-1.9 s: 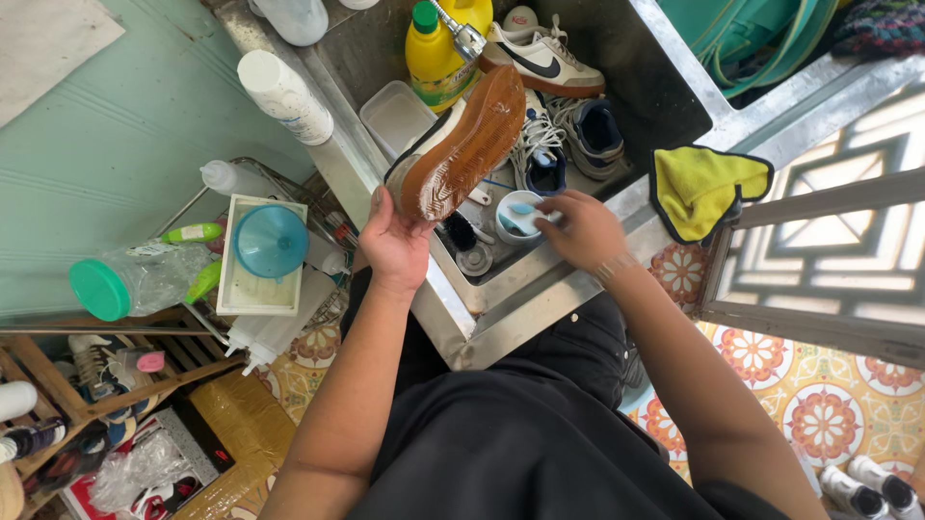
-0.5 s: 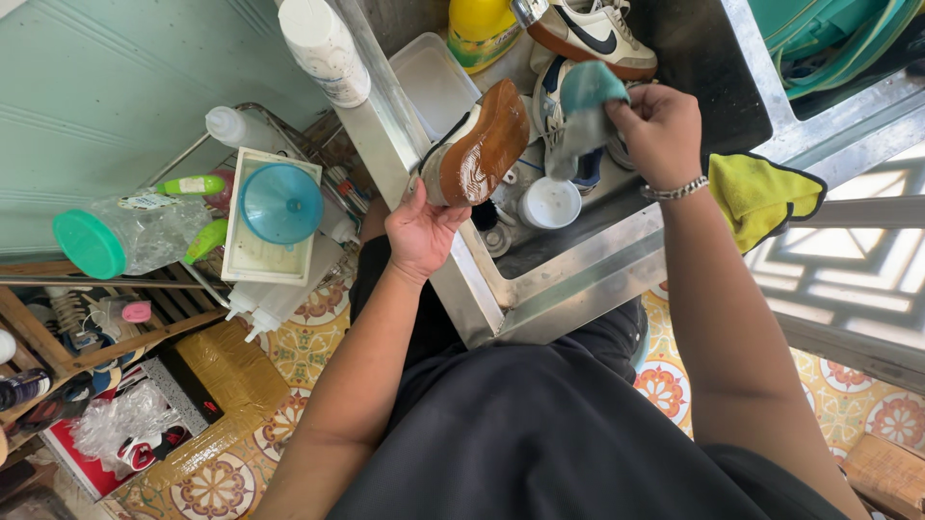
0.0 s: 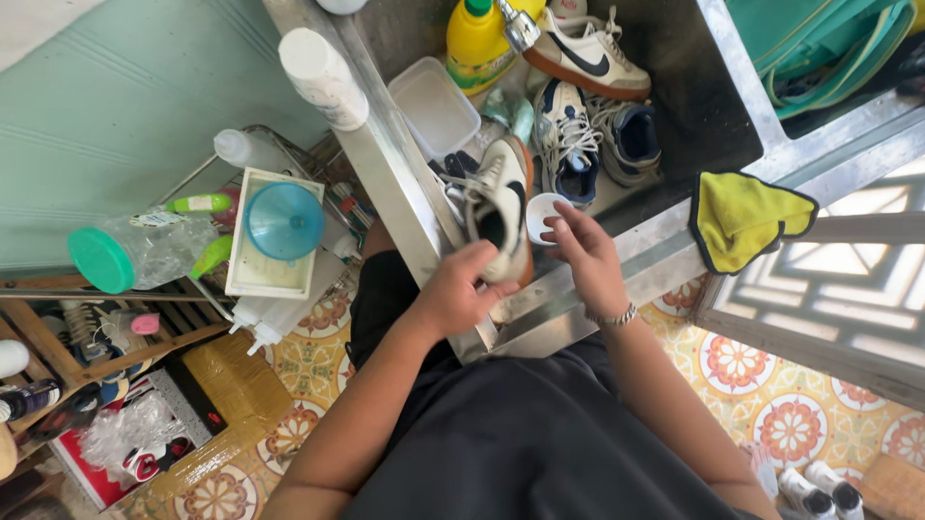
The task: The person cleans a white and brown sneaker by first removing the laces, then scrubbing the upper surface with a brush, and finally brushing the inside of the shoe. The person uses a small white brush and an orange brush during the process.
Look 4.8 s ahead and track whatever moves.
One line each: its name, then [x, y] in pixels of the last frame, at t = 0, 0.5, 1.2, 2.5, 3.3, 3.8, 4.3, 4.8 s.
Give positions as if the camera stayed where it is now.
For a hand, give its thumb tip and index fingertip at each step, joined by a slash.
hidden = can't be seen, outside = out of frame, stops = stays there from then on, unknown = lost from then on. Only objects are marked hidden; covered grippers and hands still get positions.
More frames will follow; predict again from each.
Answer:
white and brown sneaker with black swoosh: [502, 207] [495, 266] [478, 324] [481, 317] [479, 321] [479, 320] [475, 310] [477, 312]
left hand: [512, 286]/[499, 264] [482, 371]/[486, 372] [464, 313]/[462, 307] [468, 373]/[459, 369] [486, 308]/[495, 294] [513, 334]/[507, 312] [509, 344]/[514, 339] [509, 334]/[506, 328]
right hand: [559, 226]/[556, 205] [515, 321]/[523, 263] [499, 372]/[511, 324] [552, 352]/[546, 351] [549, 313]/[541, 309] [531, 320]/[548, 297] [524, 311]/[525, 307] [514, 341]/[533, 315]

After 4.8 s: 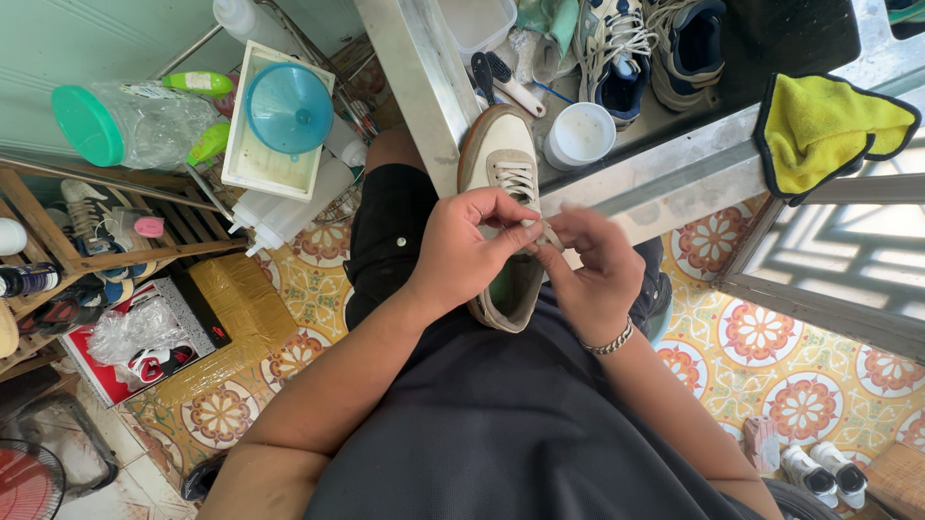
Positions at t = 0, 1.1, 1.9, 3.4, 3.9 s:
white and brown sneaker with black swoosh: [502, 202] [514, 197] [461, 132] [494, 151] [485, 159]
left hand: [535, 228]/[532, 223] [464, 253]/[475, 245] [417, 166]/[435, 152] [460, 164]/[492, 149] [446, 161]/[485, 145]
right hand: [538, 241]/[564, 212] [519, 247]/[525, 241] [569, 67]/[574, 47] [593, 155]/[594, 148] [616, 138]/[629, 95]

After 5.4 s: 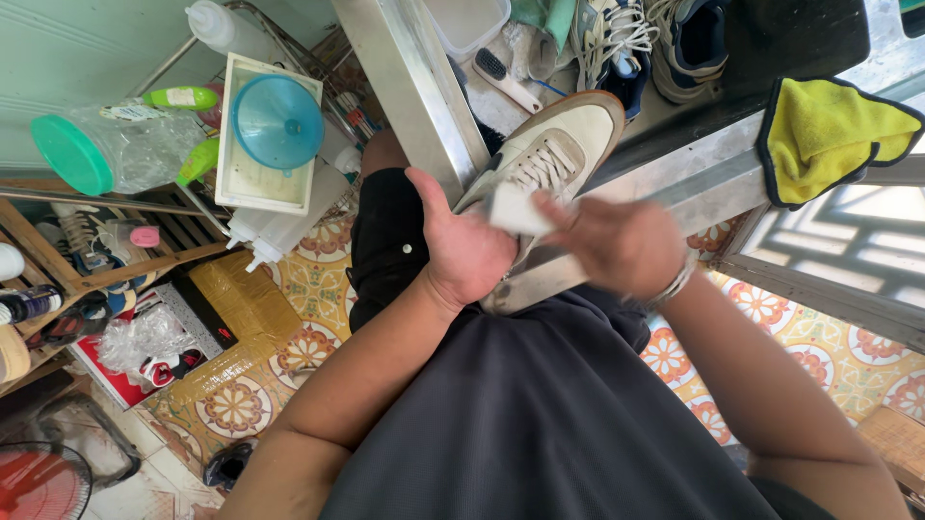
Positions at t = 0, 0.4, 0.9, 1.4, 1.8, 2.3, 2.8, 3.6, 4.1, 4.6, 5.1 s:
white and brown sneaker with black swoosh: [542, 170] [544, 176] [547, 178] [550, 173] [550, 177] [550, 170] [555, 174] [555, 175] [524, 164] [522, 168] [527, 171]
small white scrub brush: [520, 211] [537, 197] [559, 192] [531, 214] [581, 176] [531, 221] [524, 227] [674, 93] hidden hidden hidden
left hand: [408, 169]/[543, 165] [407, 176]/[545, 165] [407, 180]/[547, 168] [413, 174]/[552, 171] [412, 180]/[547, 171] [418, 175]/[553, 178] [423, 177]/[555, 182] [423, 180]/[553, 169] [414, 179]/[519, 162] [420, 177]/[523, 164] [426, 179]/[522, 164]
right hand: [549, 247]/[537, 198] [560, 235]/[547, 186] [575, 228]/[562, 179] [571, 239]/[558, 199] [589, 215]/[581, 173] [573, 246]/[563, 203] [566, 250]/[555, 200] [671, 140]/[690, 97] [589, 151]/[584, 130] [540, 205]/[540, 191] [664, 164]/[678, 159]

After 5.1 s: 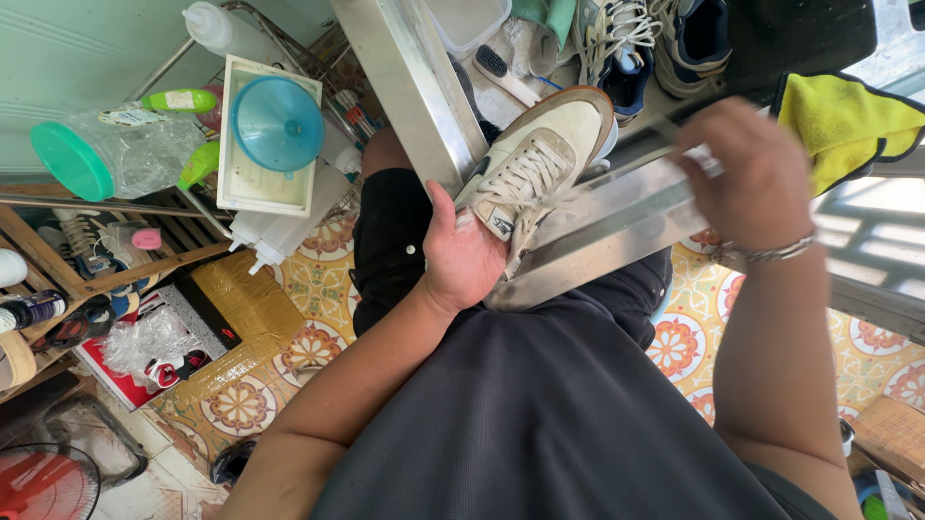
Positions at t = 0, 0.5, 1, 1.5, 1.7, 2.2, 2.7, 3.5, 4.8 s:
white and brown sneaker with black swoosh: [529, 170] [533, 171] [521, 185] [495, 198] [487, 200] [499, 210] [499, 220] [509, 223] [504, 208]
left hand: [427, 180]/[524, 162] [433, 181]/[537, 162] [437, 179]/[538, 167] [445, 225]/[491, 197] [435, 231]/[489, 199] [477, 259]/[510, 224] [481, 295]/[460, 278] [500, 251]/[491, 247] [504, 273]/[494, 261]
right hand: [668, 161]/[683, 156] [530, 218]/[534, 199] [544, 244]/[541, 220] [556, 182]/[570, 169] [514, 243]/[522, 234] [506, 252]/[510, 236] outside outside [518, 259]/[520, 253]

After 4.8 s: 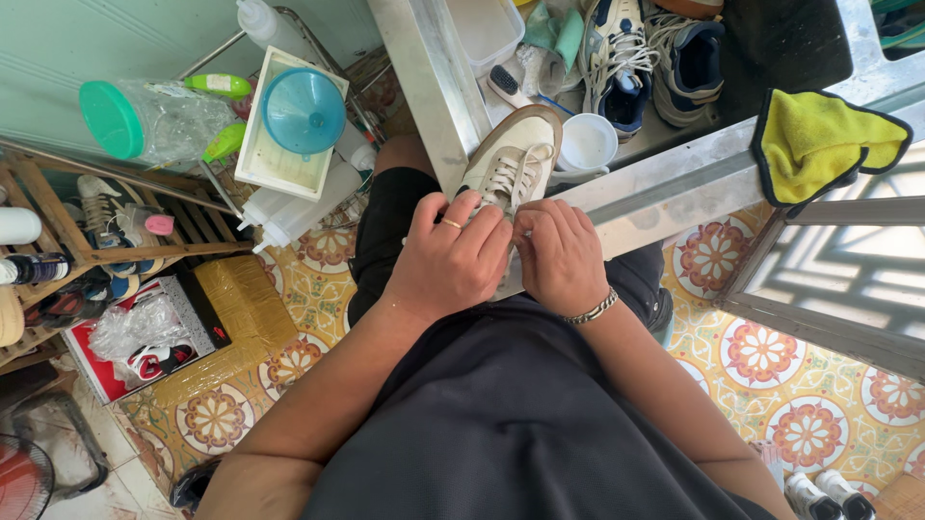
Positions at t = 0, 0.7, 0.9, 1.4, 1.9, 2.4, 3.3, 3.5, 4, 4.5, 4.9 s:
white and brown sneaker with black swoosh: [509, 181] [508, 185] [510, 189] [509, 184] [506, 186] [509, 194] [509, 197] [510, 197] [509, 191] [502, 196] [507, 206]
left hand: [504, 239]/[496, 226] [491, 231]/[488, 225] [495, 234]/[490, 221] [503, 233]/[497, 231] [503, 236]/[495, 232] [477, 233]/[472, 221] [498, 236]/[497, 228] [484, 241]/[497, 221] [478, 240]/[500, 207] [491, 241]/[497, 213] [515, 241]/[502, 223]
right hand: [518, 235]/[520, 224] [523, 238]/[521, 227] [531, 234]/[530, 222] [522, 239]/[521, 226] [512, 240]/[522, 228] [543, 239]/[552, 236] [550, 221]/[593, 192] [504, 265]/[527, 210] [545, 237]/[556, 199] [543, 240]/[547, 208] [553, 229]/[560, 199]

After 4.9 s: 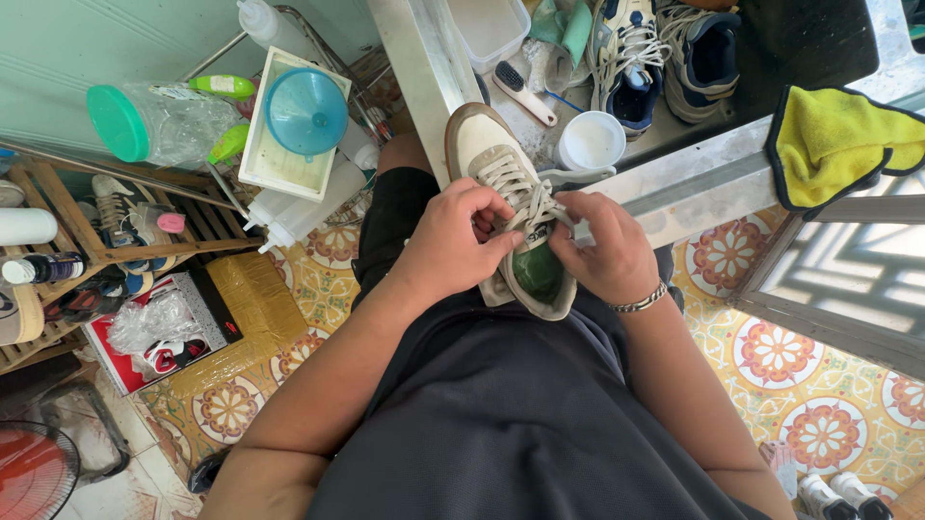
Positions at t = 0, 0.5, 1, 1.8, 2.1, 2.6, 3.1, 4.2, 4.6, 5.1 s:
left hand: [518, 238]/[505, 219] [507, 213]/[499, 224] [482, 195]/[486, 188] [481, 170]/[473, 161] [435, 177]/[455, 144] [448, 142]/[441, 160] [427, 100]/[387, 133] [508, 248]/[498, 179] [400, 164]/[397, 129] [512, 264]/[516, 248]
right hand: [558, 225]/[564, 195] [549, 230]/[552, 198] [546, 236]/[545, 208] [551, 231]/[552, 201] [555, 229]/[555, 199] [556, 229]/[556, 197] [545, 236]/[539, 206] [524, 222]/[535, 218] [533, 232]/[537, 207] [540, 215]/[548, 194]

